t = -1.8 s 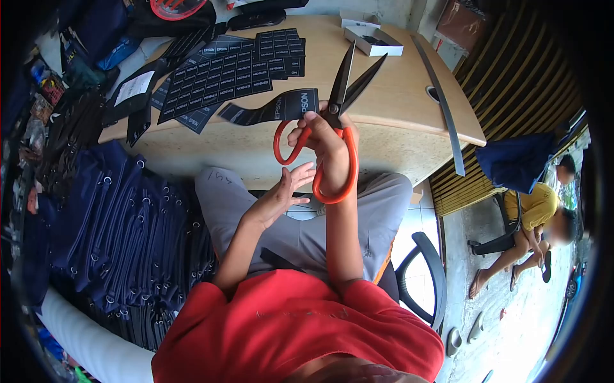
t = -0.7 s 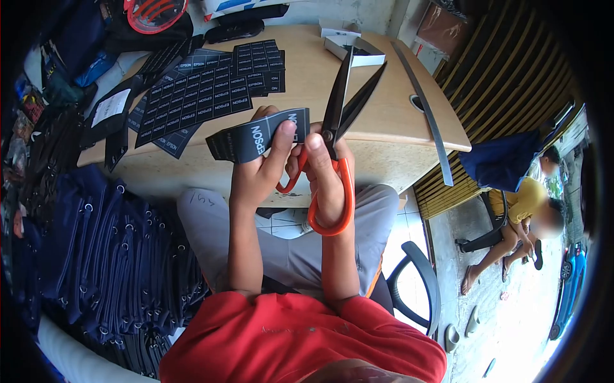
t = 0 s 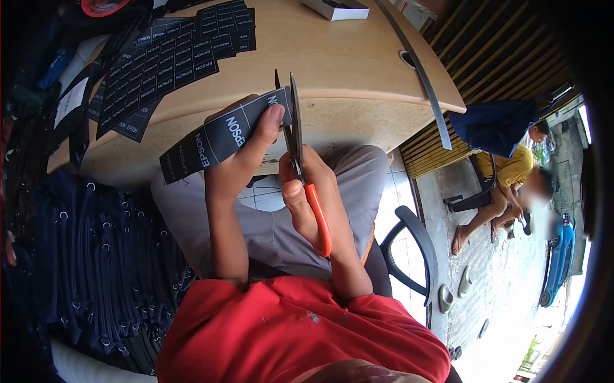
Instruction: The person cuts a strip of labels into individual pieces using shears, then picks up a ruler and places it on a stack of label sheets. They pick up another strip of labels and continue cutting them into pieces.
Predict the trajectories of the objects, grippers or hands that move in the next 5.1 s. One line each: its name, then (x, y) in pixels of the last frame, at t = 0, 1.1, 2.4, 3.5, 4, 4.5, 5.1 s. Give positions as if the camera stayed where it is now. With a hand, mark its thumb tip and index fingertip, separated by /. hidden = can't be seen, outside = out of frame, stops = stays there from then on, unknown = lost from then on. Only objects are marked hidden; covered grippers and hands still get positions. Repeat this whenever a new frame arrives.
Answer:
orange-handled shears: (298, 170) (296, 175) (295, 175) (289, 179) (285, 179) stops
black EPSON label strip: (223, 137) (201, 146) (211, 143) (208, 144) (211, 137) (208, 139) (203, 139)
left hand: (280, 110)/(276, 115) (278, 119)/(276, 116) (275, 121)/(272, 121) (274, 119)/(272, 121) (265, 117)/(264, 122) (264, 119)/(261, 117) (263, 118)/(261, 118)
right hand: (273, 189)/(290, 175) (277, 189)/(290, 192) (271, 186)/(289, 192) (286, 212)/(285, 192) (282, 209)/(283, 190) (288, 204)/(284, 194) (283, 190)/(281, 193)

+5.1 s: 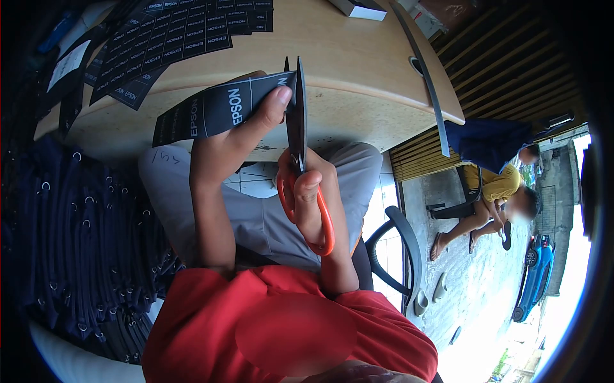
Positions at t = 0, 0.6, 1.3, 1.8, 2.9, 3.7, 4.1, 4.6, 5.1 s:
orange-handled shears: (298, 163) (297, 160) (296, 157) (370, 156) (306, 223) (298, 192) (288, 200) (259, 226) (255, 232)
black EPSON label strip: (219, 109) (209, 112) (208, 111) (206, 159) (241, 85) (238, 174) (238, 197) (217, 171) (219, 166)
left hand: (289, 96)/(283, 97) (283, 94)/(278, 96) (282, 95)/(278, 92) (295, 140)/(290, 133) (270, 119)/(255, 128) (258, 217)/(249, 226) (244, 186)/(240, 208) (216, 157)/(218, 176) (209, 154)/(215, 169)
right hand: (306, 172)/(290, 177) (293, 161)/(289, 181) (286, 160)/(289, 183) (390, 156)/(348, 141) (292, 248)/(283, 233) (262, 214)/(276, 194) (255, 218)/(269, 202) (240, 247)/(246, 234) (253, 254)/(248, 237)

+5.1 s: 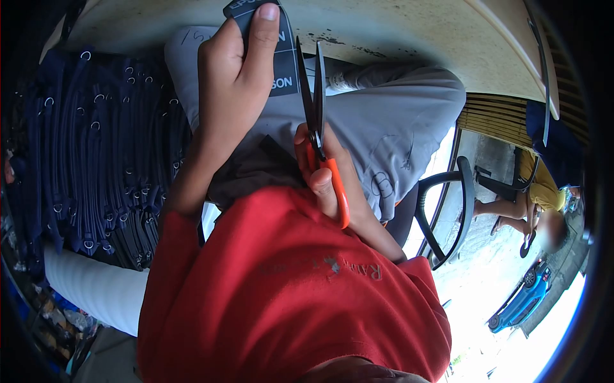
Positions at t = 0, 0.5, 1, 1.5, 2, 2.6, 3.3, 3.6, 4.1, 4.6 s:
black EPSON label strip: (278, 34) (288, 42) (290, 44) (296, 46) stops
left hand: (264, 12)/(270, 39) (279, 19)/(283, 46) (278, 21)/(282, 47) (285, 21)/(285, 46) (280, 23)/(278, 48) (278, 22)/(280, 46) (281, 22)/(282, 48) (280, 23)/(279, 50) stops
right hand: (309, 179)/(300, 145) (307, 171)/(302, 147) (300, 165)/(301, 146) (308, 154)/(304, 151) (304, 157)/(303, 151) (303, 155)/(302, 151) stops

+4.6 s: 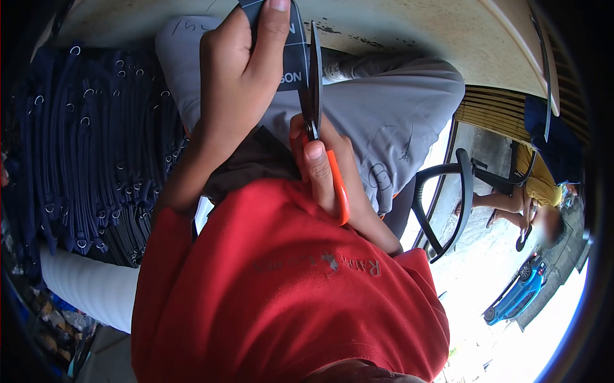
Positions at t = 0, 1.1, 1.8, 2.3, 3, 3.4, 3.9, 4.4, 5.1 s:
right hand: (300, 142)/(299, 144) (296, 133)/(298, 144) stops

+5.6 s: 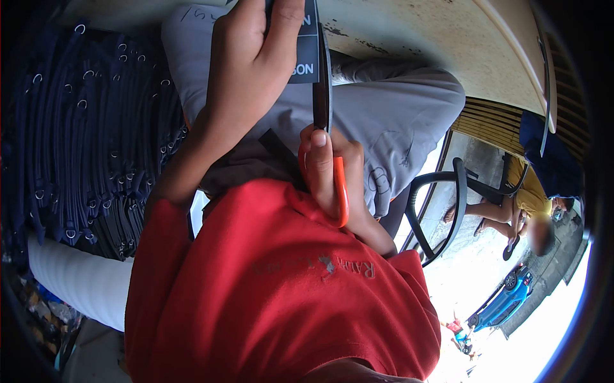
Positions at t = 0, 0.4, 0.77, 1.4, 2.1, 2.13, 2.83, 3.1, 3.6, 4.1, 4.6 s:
orange-handled shears: (322, 124) (337, 129) (329, 150) (320, 145) (320, 148) (321, 149) (332, 136) (335, 137) (336, 131) (336, 129) (336, 126)
black EPSON label strip: (308, 24) (308, 25) (295, 15) (297, 13) (300, 17) (302, 17) (331, 27) stops
left hand: outside outside outside outside outside outside (330, 24)/(346, 1) (334, 32)/(349, 9) stops
right hand: (310, 132)/(310, 157) (340, 151)/(315, 142) (334, 193)/(310, 154) (313, 181)/(303, 156) (314, 182)/(302, 158) (315, 179)/(303, 158) (323, 154)/(309, 149) (327, 153)/(311, 148) (326, 134)/(312, 143) (324, 132)/(313, 142) (322, 128)/(312, 139)

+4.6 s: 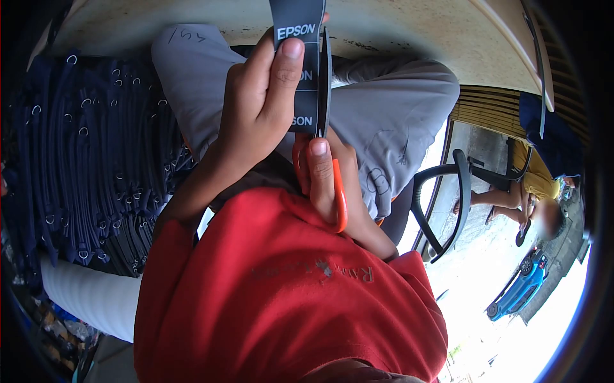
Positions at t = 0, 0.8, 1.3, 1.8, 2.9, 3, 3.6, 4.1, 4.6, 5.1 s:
orange-handled shears: (321, 134) (321, 133) (321, 133) (322, 133) (320, 135) (321, 135) (320, 136) (327, 147) (321, 156) (334, 147)
black EPSON label strip: (300, 44) (302, 51) (300, 48) (300, 49) (295, 43) (295, 42) (288, 30) (287, 17) (285, 17) (315, 29)
left hand: (298, 42)/(315, 14) (289, 42)/(310, 23) (293, 42)/(311, 16) (288, 42)/(312, 16) (288, 43)/(296, 53) (287, 44)/(297, 51) (285, 41)/(296, 53) (281, 48)/(296, 30) (279, 49)/(296, 40) (310, 61)/(320, 70)
right hand: (306, 139)/(301, 149) (309, 137)/(301, 152) (308, 137)/(298, 153) (309, 139)/(299, 156) (311, 140)/(298, 155) (310, 140)/(297, 155) (316, 139)/(300, 156) (322, 179)/(309, 153) (318, 187)/(305, 167) (336, 165)/(315, 158)

